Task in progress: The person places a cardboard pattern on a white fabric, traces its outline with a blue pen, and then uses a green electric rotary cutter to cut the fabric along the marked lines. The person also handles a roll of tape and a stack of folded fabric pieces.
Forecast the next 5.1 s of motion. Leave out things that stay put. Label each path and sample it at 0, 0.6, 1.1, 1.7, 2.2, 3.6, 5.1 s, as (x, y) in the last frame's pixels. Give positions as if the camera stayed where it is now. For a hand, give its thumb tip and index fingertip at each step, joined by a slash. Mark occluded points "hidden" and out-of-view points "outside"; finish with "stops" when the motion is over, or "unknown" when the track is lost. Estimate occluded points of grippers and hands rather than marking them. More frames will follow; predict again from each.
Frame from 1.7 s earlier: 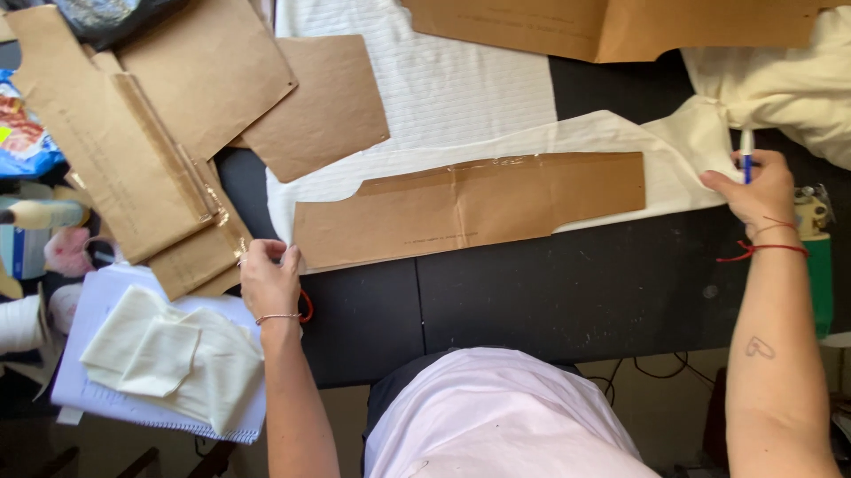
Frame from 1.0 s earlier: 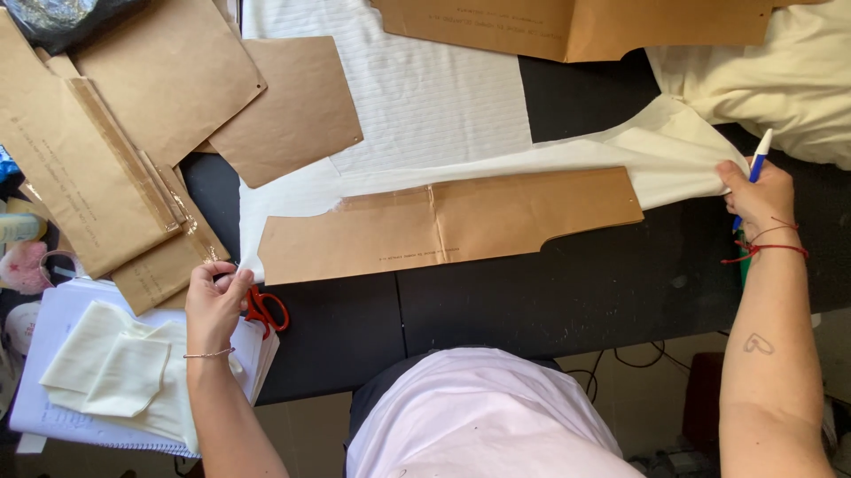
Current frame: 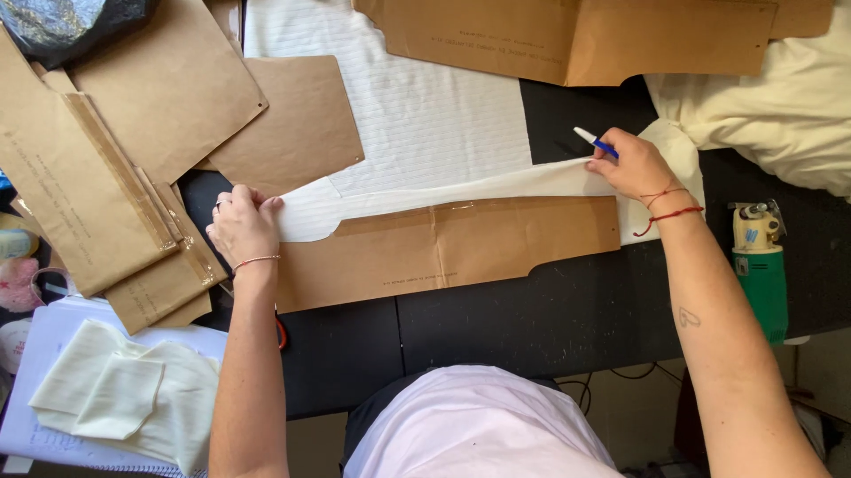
long brown cardboard pattern: (443, 247) (441, 246) (433, 236) (440, 228) (443, 238) (425, 248) (424, 240)
blue pen with white cap: (602, 146) (628, 212) (632, 184) (623, 184) (627, 186) (249, 247) (358, 191)
left hand: (279, 202)/(257, 204) (283, 284)/(265, 279) (277, 283)/(256, 273) (339, 270)/(350, 239) (437, 256)/(423, 219) (429, 269)/(414, 227) (432, 258)/(417, 227)
right hand: (590, 166)/(597, 157) (594, 216)/(609, 213) (600, 196)/(618, 195) (593, 200)/(606, 192) (596, 199)/(611, 192) (245, 273)/(250, 270) (333, 202)/(334, 199)

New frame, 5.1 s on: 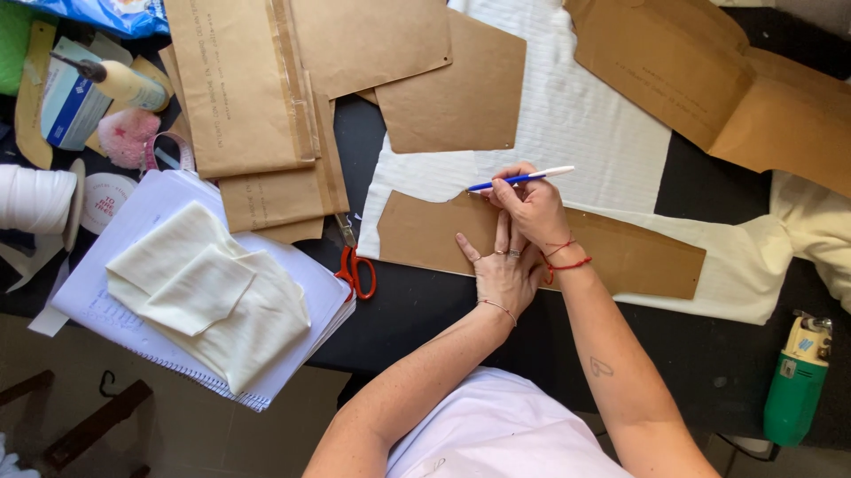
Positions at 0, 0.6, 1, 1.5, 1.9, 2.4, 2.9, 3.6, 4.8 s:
long brown cardboard pattern: (535, 244) (535, 244) (540, 243) (524, 236) (526, 238) (565, 249) (583, 254) outside hidden
blue pen with white cap: (520, 178) (698, 244) (759, 278) (726, 321) (715, 308) (703, 293) (757, 354) (754, 344) (754, 344)
left hand: (544, 265)/(542, 230) (548, 266)/(558, 224) (620, 289)/(632, 283) (656, 269)/(671, 270) (655, 267)/(674, 266) (680, 282)/(716, 277) (564, 310)/(619, 228) outside outside
right hand: (496, 179)/(493, 177) (687, 236)/(683, 234) (758, 265)/(754, 261) (740, 306)/(745, 301) (709, 307)/(713, 304) (701, 293)/(698, 289) (753, 352)/(745, 364) outside/(809, 410) outside

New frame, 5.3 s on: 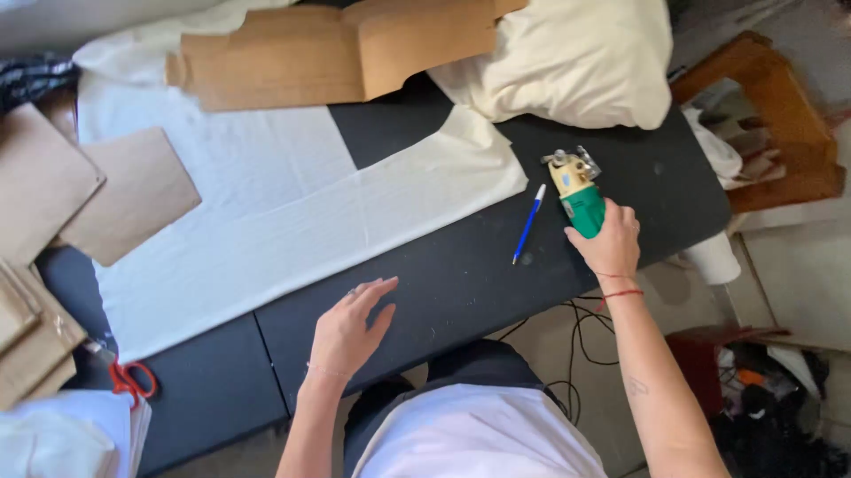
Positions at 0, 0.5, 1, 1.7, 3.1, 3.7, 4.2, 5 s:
white ribbed fabric sheet: (273, 193) (273, 193) (273, 193) (264, 201) (274, 200) (274, 199) (271, 195) (250, 156)
green electric rotary cutter: (580, 199) (505, 269) (474, 251) (447, 197) (424, 143) (366, 157) (321, 169) (235, 198)
left hand: (393, 311)/(400, 284) (419, 243)/(422, 218) (415, 242)/(422, 220) (412, 243)/(418, 221) (416, 247)/(419, 221) (400, 255)/(402, 229) (213, 308)/(201, 292) (207, 311)/(194, 296)
right hand: (569, 236)/(602, 205) (489, 279)/(502, 263) (441, 258)/(477, 245) (410, 203)/(448, 191) (432, 162)/(413, 138) (373, 178)/(359, 153) (325, 192)/(314, 166) (241, 221)/(231, 197)

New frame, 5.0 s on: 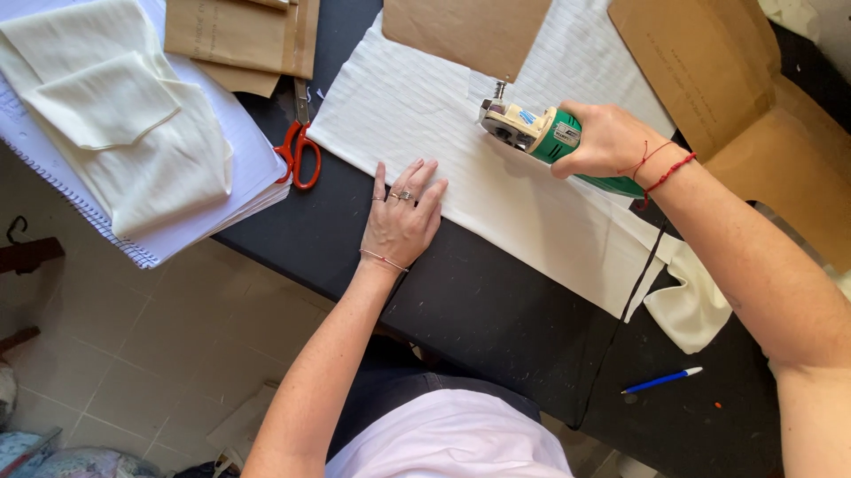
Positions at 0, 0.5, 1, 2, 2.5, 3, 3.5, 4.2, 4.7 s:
white ribbed fabric sheet: (565, 86) (586, 56) (591, 135) (595, 79) (583, 93) (575, 116) stops
green electric rotary cutter: (558, 138) (505, 105) (508, 82) (446, 94) (392, 57) (696, 301) (702, 348) (675, 316) (639, 294)
long white fabric panel: hidden hidden hidden hidden hidden (478, 189) (500, 191) (492, 188) (481, 180)
left hand: (438, 201)/(447, 180) (433, 196)/(433, 169) (430, 195)/(429, 166) (404, 172)/(359, 135) (403, 169)/(357, 133) (453, 210)/(454, 185) (613, 355)/(644, 334) (612, 358)/(638, 336) (611, 356)/(635, 333)
right hand: (556, 174)/(560, 135) (512, 140)/(514, 108) (525, 112)/(518, 79) (446, 136)/(456, 93) (387, 105)/(407, 64) (671, 324)/(693, 283) (688, 374)/(699, 336) (669, 346)/(671, 302) (636, 328)/(634, 276)

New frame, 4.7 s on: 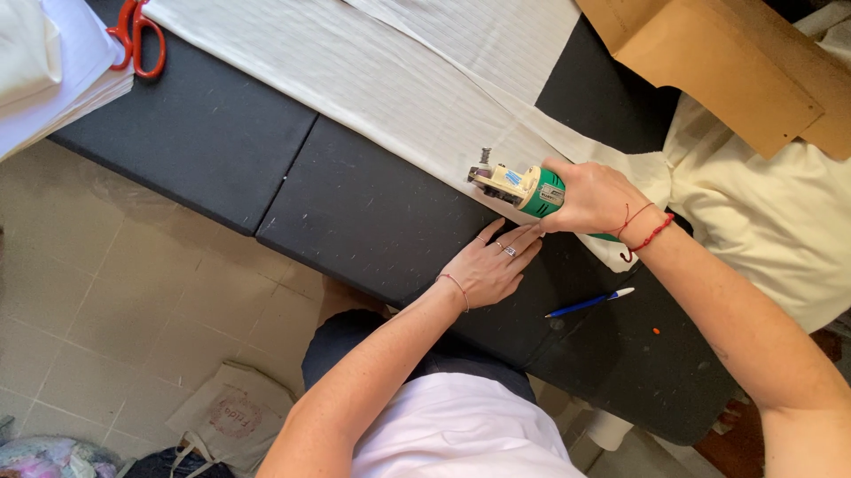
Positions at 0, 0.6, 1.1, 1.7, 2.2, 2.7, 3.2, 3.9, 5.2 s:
green electric rotary cutter: (543, 194) (511, 192) (538, 249) (410, 243) (415, 296) (290, 221) (300, 203) (302, 177) (278, 120)
long white fabric panel: (372, 82) (371, 81) (372, 87) (352, 82) (389, 111) (331, 75) (310, 63) (280, 48) (241, 24)
left hand: (523, 272)/(543, 240) (520, 275)/(534, 250) (136, 247)/(153, 235) (262, 160)/(266, 130) (319, 192)/(345, 176) (178, 117)/(193, 87) (177, 117)/(187, 88) (164, 104)/(175, 78) (101, 112)/(103, 107)
right hand: (539, 230)/(540, 178) (515, 229)/(502, 181) (498, 275)/(521, 241) (321, 232)/(366, 208) (331, 277)/(378, 263) (165, 173)/(245, 195) (160, 142)/(245, 171) (149, 117)/(239, 137) (106, 21)/(206, 75)

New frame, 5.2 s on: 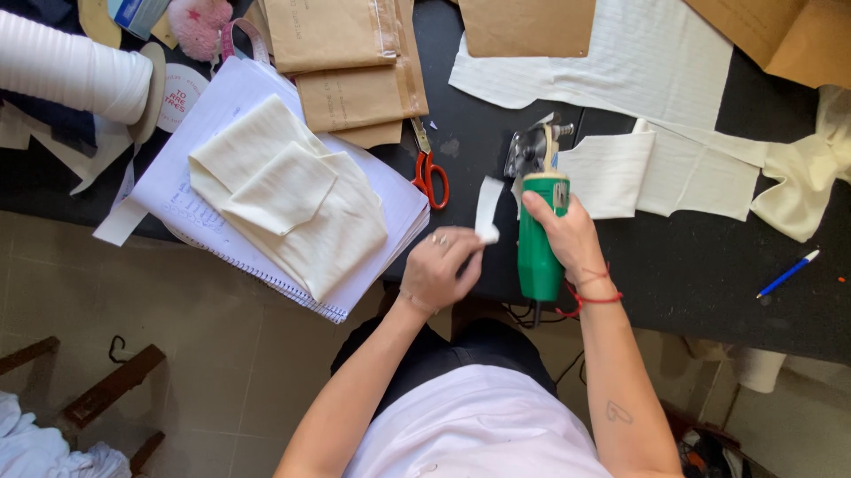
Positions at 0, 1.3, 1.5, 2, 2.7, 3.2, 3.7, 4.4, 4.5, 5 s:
blue pen with white cap: (787, 274) (787, 274) (787, 274) (787, 274) (830, 248) (829, 234) (809, 228) (817, 221) (820, 220) outside
green electric rotary cutter: (543, 212) (833, 320) (843, 318) (835, 331) stops
long white fabric panel: (625, 173) (651, 169) (661, 175) (698, 187) (665, 185) stops
stack of folded white fabric pieces: (287, 193) (287, 193) (287, 193) (287, 193) (287, 193) (287, 193) (304, 208) (257, 199) (254, 210) (254, 210)
roll of tape: hidden hidden hidden hidden hidden hidden hidden (356, 189) (356, 190) (736, 268)
folded taped brown cardboard pattern: (360, 96) (360, 96) (360, 96) (360, 96) (360, 96) (370, 69) (374, 98) stops
left hand: (477, 256)/(481, 252) (548, 165)/(527, 165) (579, 135)/(558, 149) (749, 211)/(747, 189) (462, 176)/(451, 155) (379, 138)/(398, 114) (319, 220)/(289, 231) (308, 226)/(239, 209) (361, 209)/(342, 194) (760, 273)/(734, 279)
right hand: (515, 197)/(540, 205) (820, 318)/outside (844, 311)/outside (787, 288)/(775, 306) (799, 260)/(810, 258) (796, 248)/(806, 248) (784, 239)/(795, 241) (787, 236)/(797, 237) (789, 232)/(800, 232) (832, 263)/outside

